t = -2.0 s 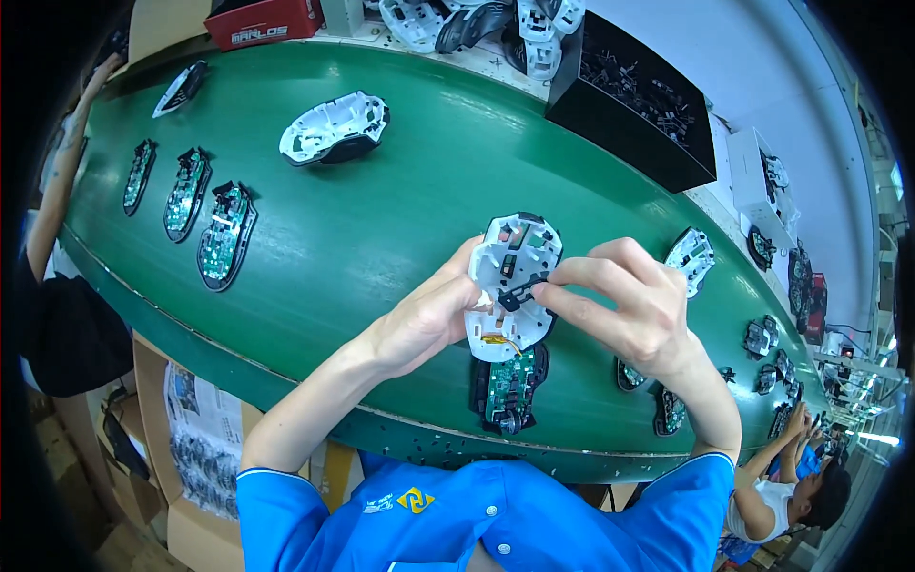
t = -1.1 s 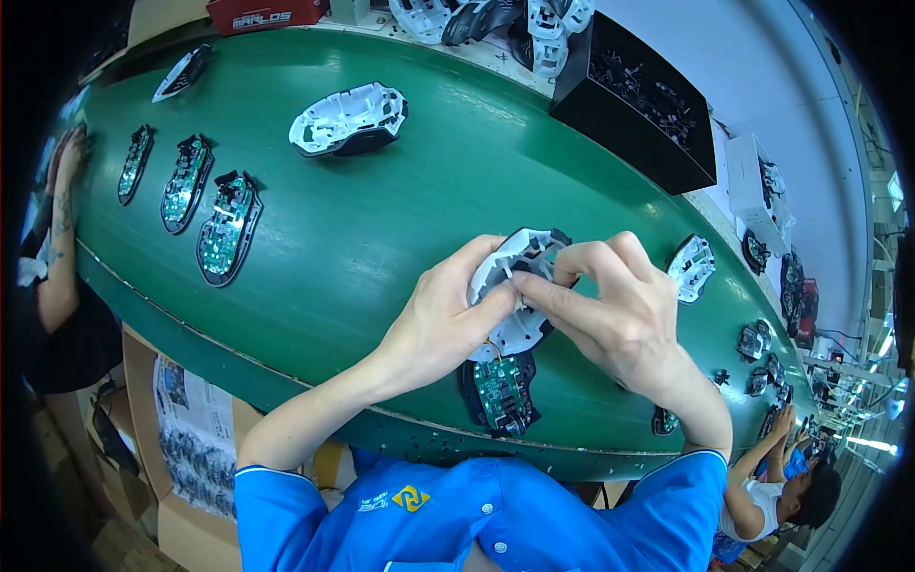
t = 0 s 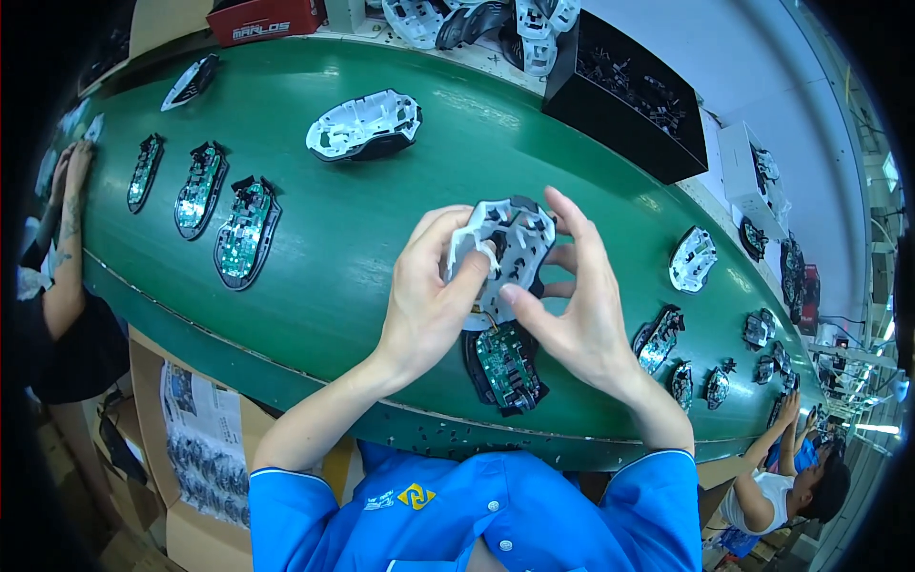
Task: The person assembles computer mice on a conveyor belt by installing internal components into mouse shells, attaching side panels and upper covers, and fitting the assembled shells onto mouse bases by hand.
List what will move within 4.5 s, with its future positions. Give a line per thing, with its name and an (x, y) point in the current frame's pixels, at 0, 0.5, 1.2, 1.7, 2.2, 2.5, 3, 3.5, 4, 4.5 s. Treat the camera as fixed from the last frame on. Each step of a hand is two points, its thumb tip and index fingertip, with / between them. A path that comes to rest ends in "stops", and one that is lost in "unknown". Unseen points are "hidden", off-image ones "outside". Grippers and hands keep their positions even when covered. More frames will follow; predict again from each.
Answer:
white and black mouse shell with ribbon cable: (500, 257) (509, 261) (501, 269) (545, 283) (611, 257) (545, 335) (424, 256) (367, 198) (345, 175) (357, 194)
black plastic button insert: (499, 246) (505, 255) (513, 263) (542, 271) (616, 251) hidden hidden hidden hidden hidden
left hand: (486, 249)/(492, 221) (486, 292)/(487, 222) (488, 280)/(489, 207) (510, 295)/(527, 208) (473, 290)/(429, 162) (503, 333)/(506, 234) (432, 324)/(426, 233) (384, 261)/(366, 157) (380, 231)/(340, 137) (394, 251)/(346, 158)
right hand: (509, 295)/(553, 192) (510, 286)/(542, 218) (518, 288)/(549, 232) (535, 295)/(579, 243) (605, 264)/(628, 224) (530, 327)/(561, 294) (753, 237)/(764, 197) (588, 476)/(605, 487) (711, 522)/(718, 520) (721, 370)/(730, 357)

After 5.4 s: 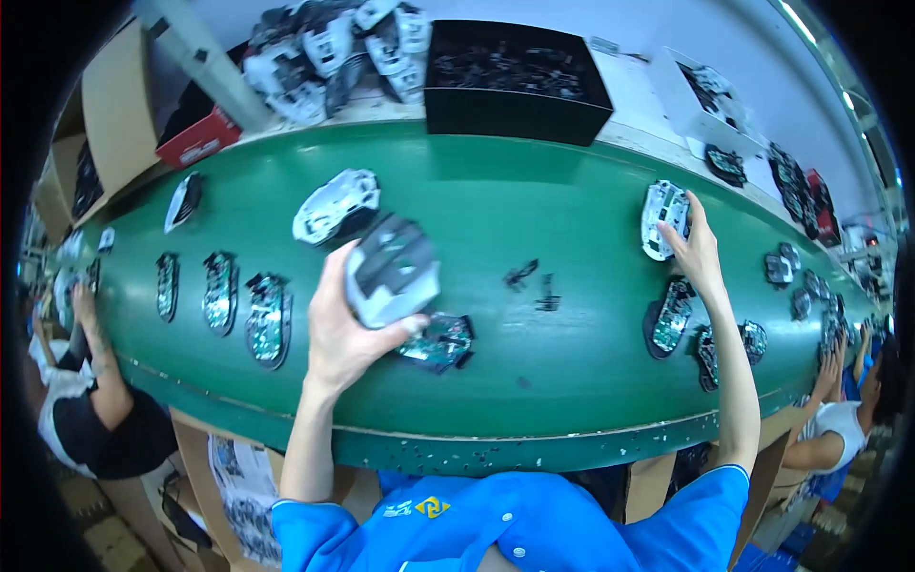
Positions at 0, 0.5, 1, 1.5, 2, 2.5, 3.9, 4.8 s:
white and black mouse shell with ribbon cable: (390, 269) (370, 252) (362, 253) (368, 268) (347, 275) (422, 285) (416, 304) (415, 319)
black curved side panel: hidden hidden hidden hidden (798, 486) (461, 330) (423, 334) (413, 357)
white and black mouse shell: (665, 219) (558, 209) stops
left hand: (421, 321)/(368, 240) (385, 313)/(358, 244) (390, 321)/(357, 256) (395, 343)/(359, 265) (370, 344)/(346, 262) (395, 306)/(404, 254) (394, 377)/(393, 271) (393, 373)/(375, 293)
right hand: (663, 223)/(689, 191) (817, 419)/(824, 396) (682, 424)/(687, 418) (666, 436)/(668, 431) (789, 517)/(791, 498) (510, 310)/(501, 295) (447, 314)/(450, 275) (426, 358)/(409, 261)

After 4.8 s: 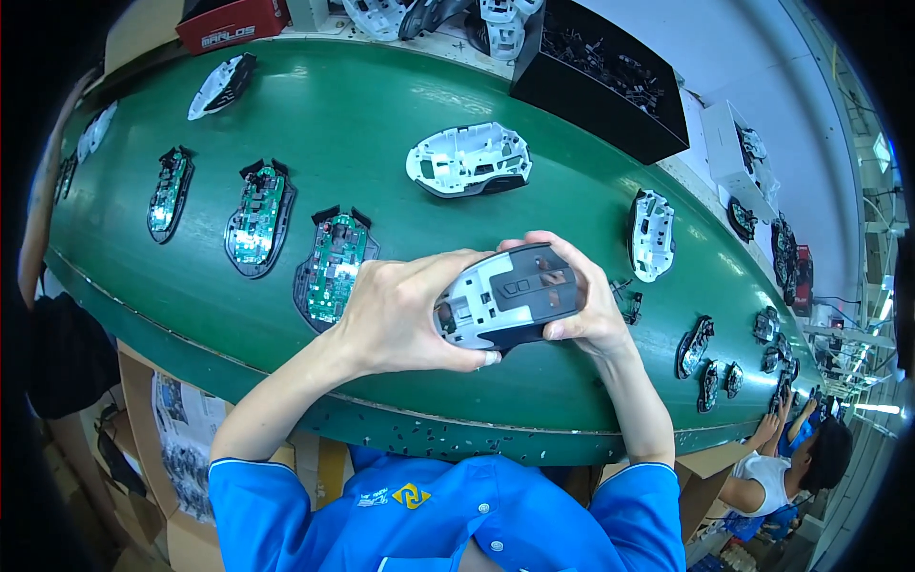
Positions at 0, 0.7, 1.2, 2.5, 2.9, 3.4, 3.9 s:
white and black mouse shell with ribbon cable: (508, 296) (467, 302) (457, 290) (771, 399) (778, 368) hidden hidden
black mouse base with circuit board: hidden (461, 329) (447, 322) (763, 405) hidden hidden hidden
black curved side panel: (515, 337) (456, 334) (453, 326) hidden hidden hidden hidden
white and black mouse shell: (652, 235) (652, 235) (652, 235) (652, 235) (652, 235) (654, 219) (615, 306)
left hand: (477, 350)/(484, 258) (369, 317)/(371, 221) (310, 281)/(297, 228) (235, 243)/(230, 204) (607, 232)/(596, 173) (643, 207)/(640, 184) (615, 277)/(653, 330)
right hand: (546, 344)/(521, 235) (472, 353)/(513, 266) (464, 335)/(496, 240) (759, 394)/(775, 406) (772, 379)/(794, 389) (701, 269)/(671, 241) (677, 304)/(640, 254)

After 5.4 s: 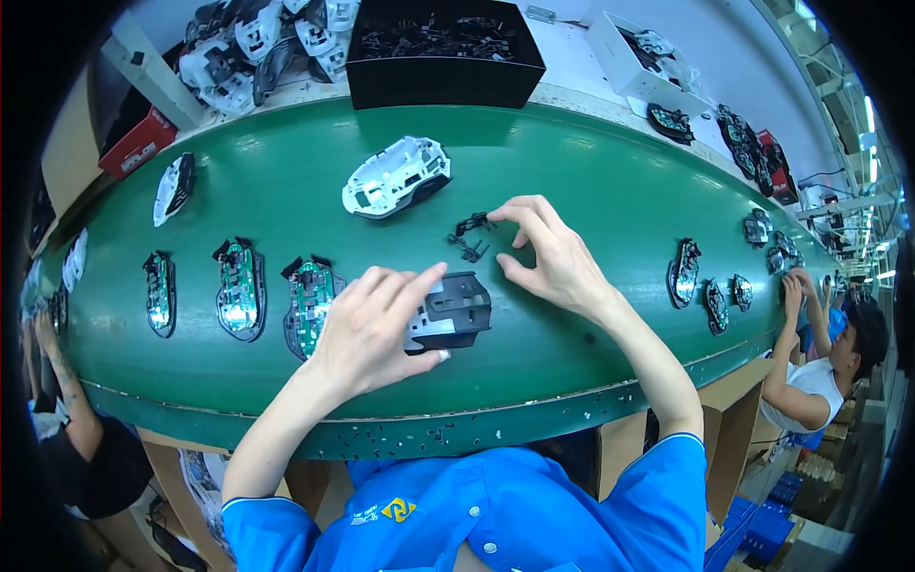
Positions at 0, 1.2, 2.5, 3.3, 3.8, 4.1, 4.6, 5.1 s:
white and black mouse shell: (440, 312) (421, 393) (386, 364) (675, 52) (631, 53) stops
white and black mouse shell: (396, 177) (396, 177) (396, 177) (396, 177) (396, 177) (411, 173) (319, 213) (310, 310)
black plastic button insert: (473, 223) (433, 371) hidden (444, 305) stops
black plastic button insert: (469, 249) (469, 249) (469, 249) (469, 249) (469, 249) (473, 254) (512, 238) (386, 298)
left hand: (433, 352)/(441, 267) (408, 387)/(418, 326) (379, 389)/(345, 277) (264, 315)/(206, 248) (285, 271)/(275, 198) (405, 237)/(381, 137) (305, 217)/(367, 209) (326, 373)/(335, 262)
right hand: (508, 257)/(498, 222) (473, 392)/(439, 382) (450, 376)/(411, 306) (661, 65)/(695, 62) (500, 223)/(494, 199) (478, 272)/(482, 248) (522, 236)/(512, 231) (435, 294)/(419, 275)

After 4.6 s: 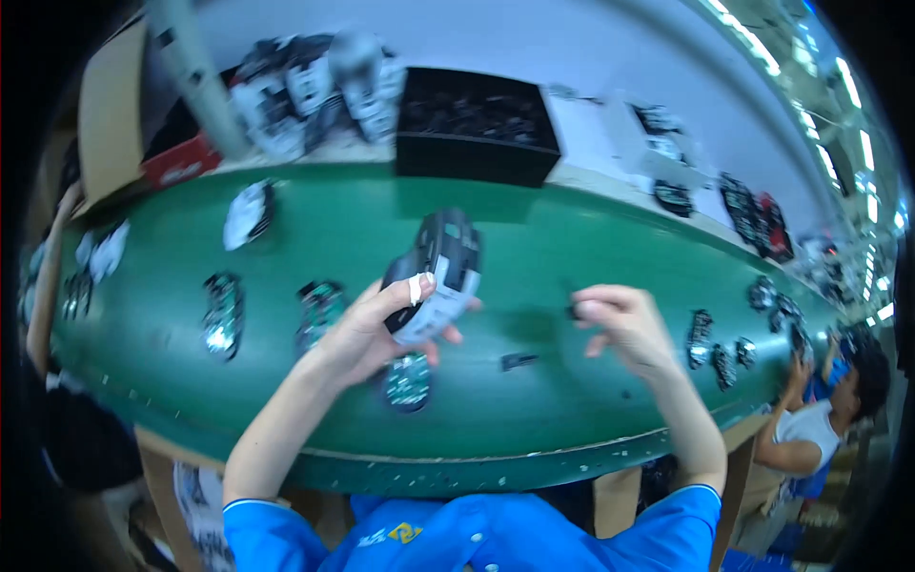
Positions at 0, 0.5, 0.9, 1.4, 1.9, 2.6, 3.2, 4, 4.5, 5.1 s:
white and black mouse shell: (436, 276) (424, 356) (450, 257) (454, 251) (469, 359) (456, 434) (448, 420) (428, 388) (432, 375) (428, 376)
black plastic button insert: (576, 309) (506, 354) (552, 283) (544, 289) (514, 367) (454, 439) (449, 421) (423, 383) (423, 372) (413, 373)
left hand: (420, 278)/(458, 275) (426, 413)/(427, 318) (436, 281)/(458, 209) (431, 248)/(425, 211) (453, 378)/(471, 339) (431, 454)/(465, 392) (421, 462)/(453, 383) (426, 384)/(426, 345) (417, 387)/(415, 336) (405, 397)/(397, 335)
right hand: (581, 307)/(569, 302) (537, 350)/(521, 336) (571, 284)/(557, 277) (559, 301)/(549, 282) (544, 379)/(538, 356) (517, 455)/(487, 441) (508, 450)/(481, 428) (448, 395)/(455, 329) (436, 387)/(482, 295) (434, 387)/(470, 305)

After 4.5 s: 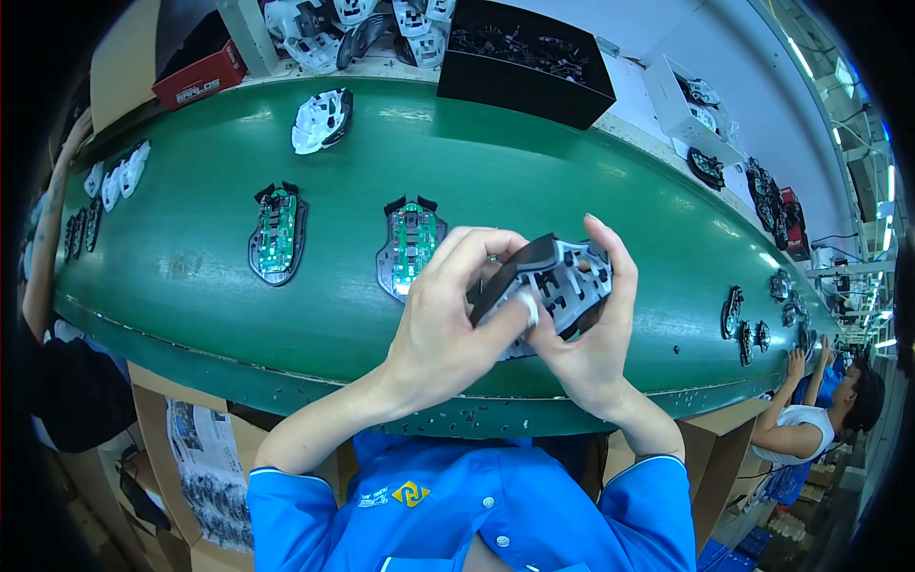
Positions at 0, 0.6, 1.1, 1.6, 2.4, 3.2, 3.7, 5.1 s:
white and black mouse shell: (543, 290) (540, 291) (622, 232) (676, 227) stops
white and black mouse shell: (322, 120) (322, 120) (322, 120) (318, 126) (397, 153) (494, 336) (496, 325) (479, 309)
black plastic button insert: (597, 298) (597, 298) (597, 298) (597, 298) (615, 288) (499, 338) (498, 329) (498, 317)
left hand: (519, 304)/(520, 252) (500, 316)/(506, 248) (442, 304)/(424, 189) (310, 97)/(290, 79) (354, 149)/(367, 122) (449, 368)/(486, 277) (454, 362)/(486, 267) (457, 328)/(460, 254)
right hand: (530, 308)/(593, 219) (527, 308)/(578, 228) (621, 238)/(618, 189) (655, 306)/(652, 272) (628, 297)/(625, 279) (557, 355)/(544, 334) (546, 344)/(539, 325) (531, 318)/(540, 299)

